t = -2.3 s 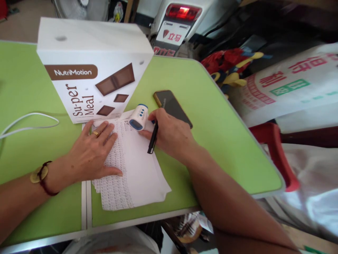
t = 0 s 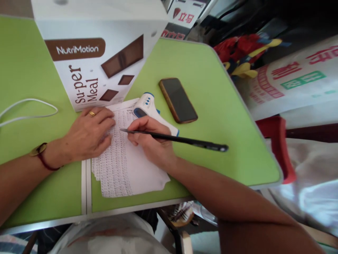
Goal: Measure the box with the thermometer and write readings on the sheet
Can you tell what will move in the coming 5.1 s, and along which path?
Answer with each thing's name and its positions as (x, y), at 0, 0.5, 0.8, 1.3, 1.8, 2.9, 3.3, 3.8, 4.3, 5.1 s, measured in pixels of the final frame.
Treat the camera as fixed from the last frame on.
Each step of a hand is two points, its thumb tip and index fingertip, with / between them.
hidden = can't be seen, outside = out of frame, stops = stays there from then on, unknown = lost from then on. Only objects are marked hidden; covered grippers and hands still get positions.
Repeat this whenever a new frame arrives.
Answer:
black pen: (172, 138) (159, 142) (154, 137) (151, 135) (151, 138) (152, 136) (153, 138) (154, 135) (155, 136) (149, 139)
left hand: (111, 136)/(114, 126) (100, 122)/(111, 120) (120, 153)/(116, 156) (122, 197)/(117, 184) (122, 198)/(116, 183) (127, 188)/(118, 178) (127, 192)/(117, 176) (127, 191)/(117, 177) (126, 193)/(117, 177) (127, 190)/(117, 177)
right hand: (131, 134)/(129, 131) (126, 137)/(123, 136) (127, 133)/(125, 130) (123, 132)/(124, 133) (123, 133)/(123, 136) (125, 132)/(125, 135) (124, 133)/(127, 136) (126, 132)/(127, 135) (126, 132)/(129, 136) (121, 135)/(123, 139)

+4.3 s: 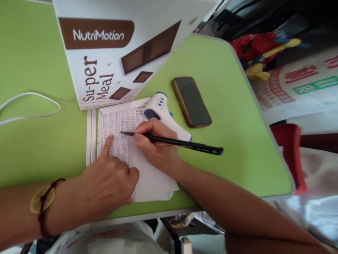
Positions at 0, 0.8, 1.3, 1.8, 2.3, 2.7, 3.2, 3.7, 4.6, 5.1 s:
black pen: (171, 141) (163, 144) (165, 143) (167, 143) (169, 141) (168, 142) (166, 143) stops
right hand: (137, 134)/(140, 139) (131, 137)/(133, 141) (133, 137)/(135, 141) (134, 137)/(137, 141) (136, 135)/(139, 139) (136, 136)/(139, 140) (133, 137)/(135, 140) (132, 139)/(134, 142) (134, 138)/(137, 142) (132, 140)/(136, 145)

